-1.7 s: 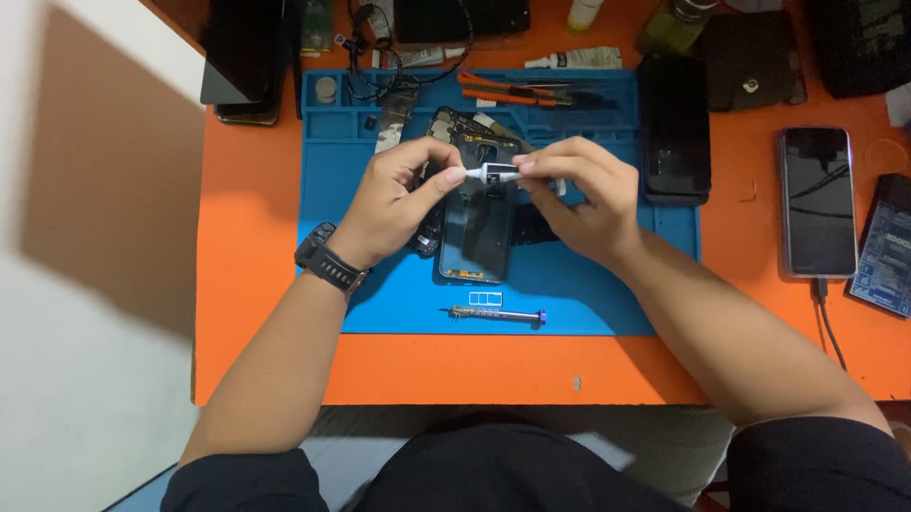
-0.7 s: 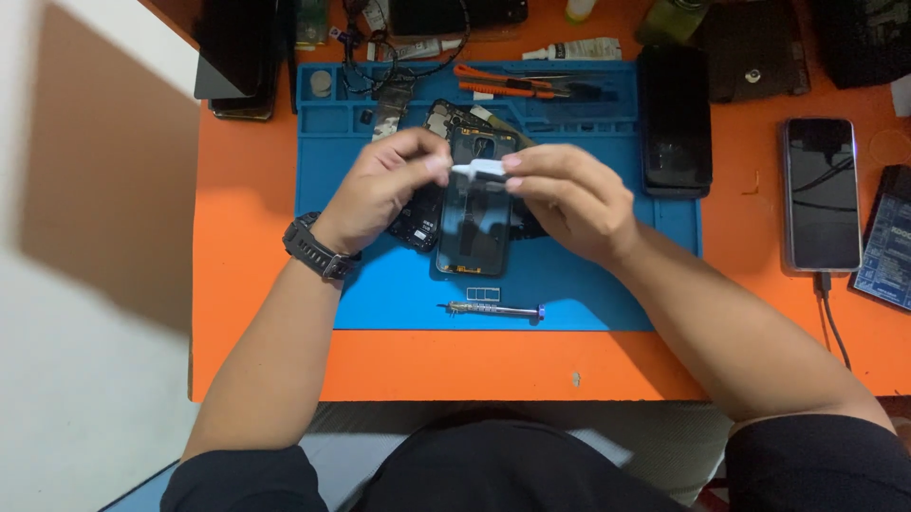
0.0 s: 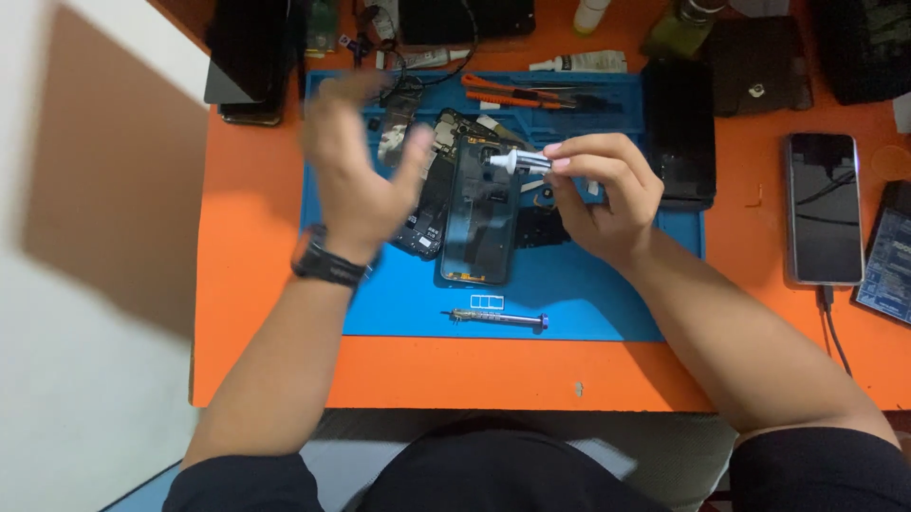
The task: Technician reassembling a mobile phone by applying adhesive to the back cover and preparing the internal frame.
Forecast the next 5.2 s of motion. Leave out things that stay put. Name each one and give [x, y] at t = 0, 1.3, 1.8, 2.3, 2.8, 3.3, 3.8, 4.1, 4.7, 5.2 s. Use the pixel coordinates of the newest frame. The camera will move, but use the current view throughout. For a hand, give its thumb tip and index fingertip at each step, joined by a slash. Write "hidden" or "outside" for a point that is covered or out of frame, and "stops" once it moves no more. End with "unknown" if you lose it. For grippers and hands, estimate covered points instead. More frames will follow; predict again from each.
white and black glue tube: [535, 164] [523, 172] [552, 147] [530, 171] [523, 172] [540, 128] [557, 116] [546, 154] [510, 192] [507, 196]
teal phone back cover: [480, 212] [480, 212] [480, 212] [480, 212] [480, 212] [481, 210] [471, 194] [468, 200] [463, 213] [457, 210]
left hand: [423, 129]/[383, 85] [465, 188]/[469, 201] [391, 118]/[411, 137] [478, 181]/[481, 179] [466, 170]/[470, 182] [497, 202]/[464, 143] [485, 182]/[456, 111] [461, 182]/[461, 145] [417, 189]/[434, 153] [411, 153]/[471, 134]
right hand: [550, 171]/[554, 165] [530, 164]/[524, 153] [556, 144]/[556, 133] [534, 162]/[531, 152] [529, 158]/[527, 156] [566, 169]/[550, 124] [573, 135]/[593, 87] [550, 169]/[564, 138] [516, 198]/[522, 189] [515, 203]/[525, 195]

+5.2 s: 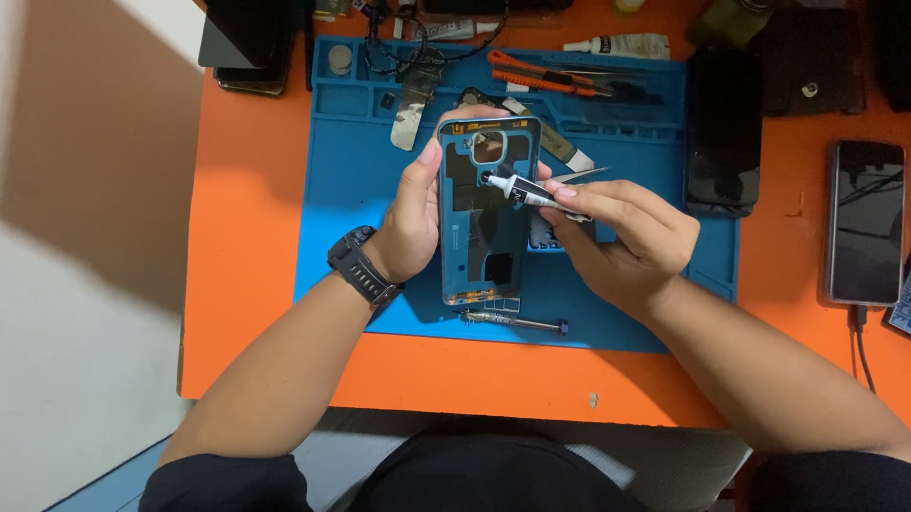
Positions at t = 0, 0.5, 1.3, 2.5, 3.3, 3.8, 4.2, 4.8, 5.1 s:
left hand: [437, 142]/[506, 125] [442, 144]/[507, 127] [433, 142]/[506, 124] [425, 166]/[449, 125] [438, 146]/[504, 127] [443, 146]/[506, 126] [439, 144]/[502, 126] [435, 141]/[499, 124] [430, 140]/[497, 121]

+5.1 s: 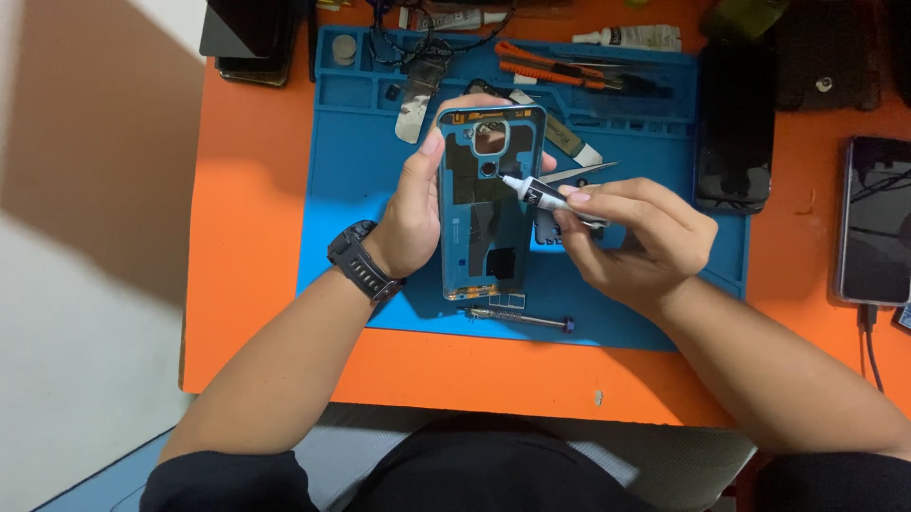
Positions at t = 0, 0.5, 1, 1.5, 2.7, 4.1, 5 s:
white and black glue tube: [552, 201] [571, 135] [564, 154] [612, 124] [571, 179] [596, 229] [656, 132]
teal phone back cover: [488, 202] [444, 166] [449, 172] [416, 154] [438, 200] [473, 254] [469, 199]
small white glue cap: hidden hidden hidden hidden hidden [604, 152] [622, 88]
left hand: [437, 132]/[506, 112] [360, 104]/[478, 87] [368, 110]/[490, 98] [351, 111]/[452, 59] [407, 147]/[515, 137] [494, 230]/[551, 243] [422, 143]/[523, 122]
right hand: [558, 206]/[574, 201] [580, 150]/[589, 144] [586, 147]/[609, 141] [617, 122]/[610, 101] [512, 230]/[497, 211] [587, 160]/[594, 142] [621, 130]/[626, 108]

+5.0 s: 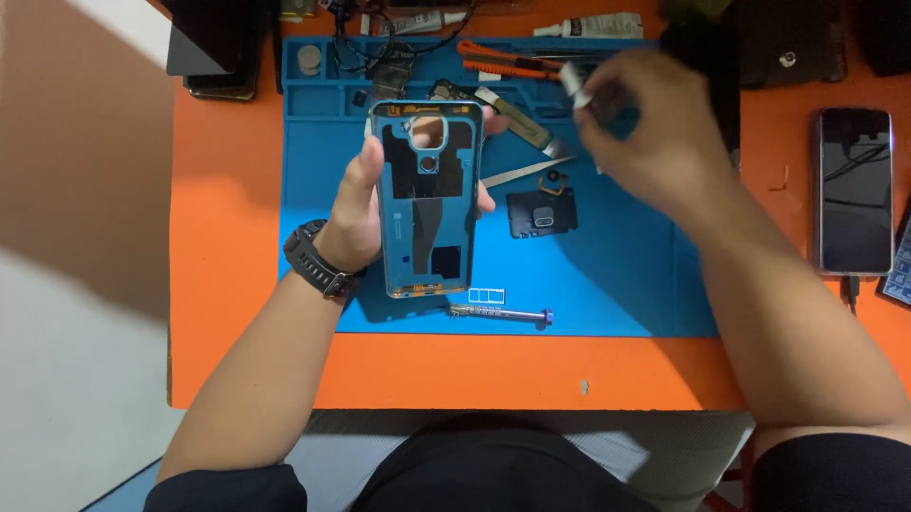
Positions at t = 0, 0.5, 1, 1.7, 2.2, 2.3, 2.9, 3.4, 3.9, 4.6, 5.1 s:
teal phone back cover: [427, 198] [421, 195] [423, 196] [455, 202] [477, 227] [476, 226] [482, 209] [510, 185] [510, 198] [518, 204] [524, 204]
small white glue cap: [571, 77] [551, 113] stops
small fingerprint sensor with flex cable: [554, 182] [548, 182] [551, 188] [526, 201] [509, 192] [507, 193] [495, 180] [506, 173] [509, 169] [515, 176] [518, 181]
left hand: [370, 146]/[477, 118] [362, 146]/[473, 110] [364, 146]/[475, 112] [421, 139]/[478, 122] [470, 161]/[458, 99] [476, 178]/[467, 142] [480, 175]/[480, 179] [488, 178]/[485, 173] [492, 180]/[492, 176] [503, 188]/[500, 184] [508, 199]/[507, 191]
right hand: [582, 119]/[585, 97] [558, 185]/[569, 170] [562, 186]/[552, 180] [535, 192]/[535, 190] [521, 191]/[525, 193] [517, 195]/[520, 192] [510, 198]/[506, 169] [534, 165]/[533, 108] [529, 179]/[553, 91] [523, 176]/[567, 106] [522, 171]/[569, 114]

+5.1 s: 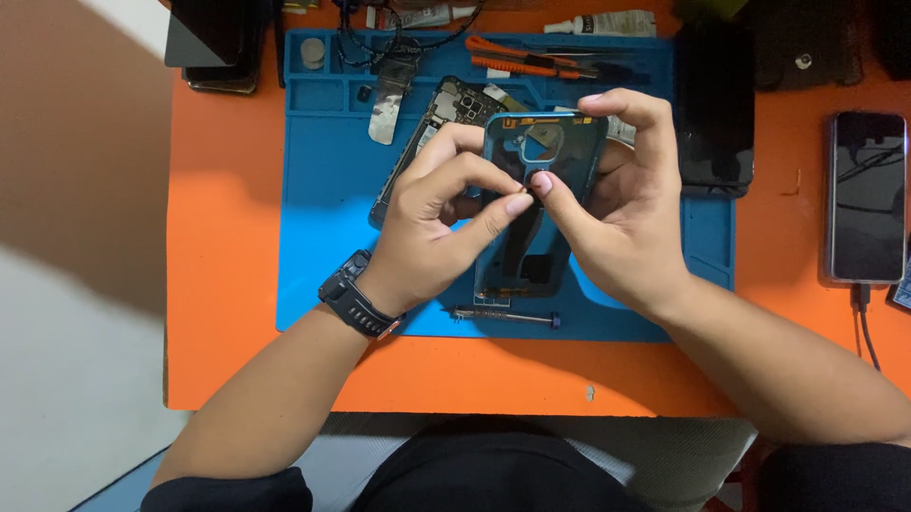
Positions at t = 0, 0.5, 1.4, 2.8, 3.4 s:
teal phone back cover: [537, 208] [560, 209] [554, 232] [511, 206] [512, 215]
small fingerprint sensor with flex cable: [532, 185] [547, 222] [576, 300] [511, 175] hidden
left hand: [520, 203]/[520, 194] [513, 223]/[514, 197] [519, 345]/[538, 347] [495, 175]/[481, 128] [520, 190]/[503, 145]
right hand: [535, 174]/[588, 115] [551, 195]/[583, 184] [623, 322]/[632, 331] [534, 178]/[539, 133] [524, 186]/[529, 159]

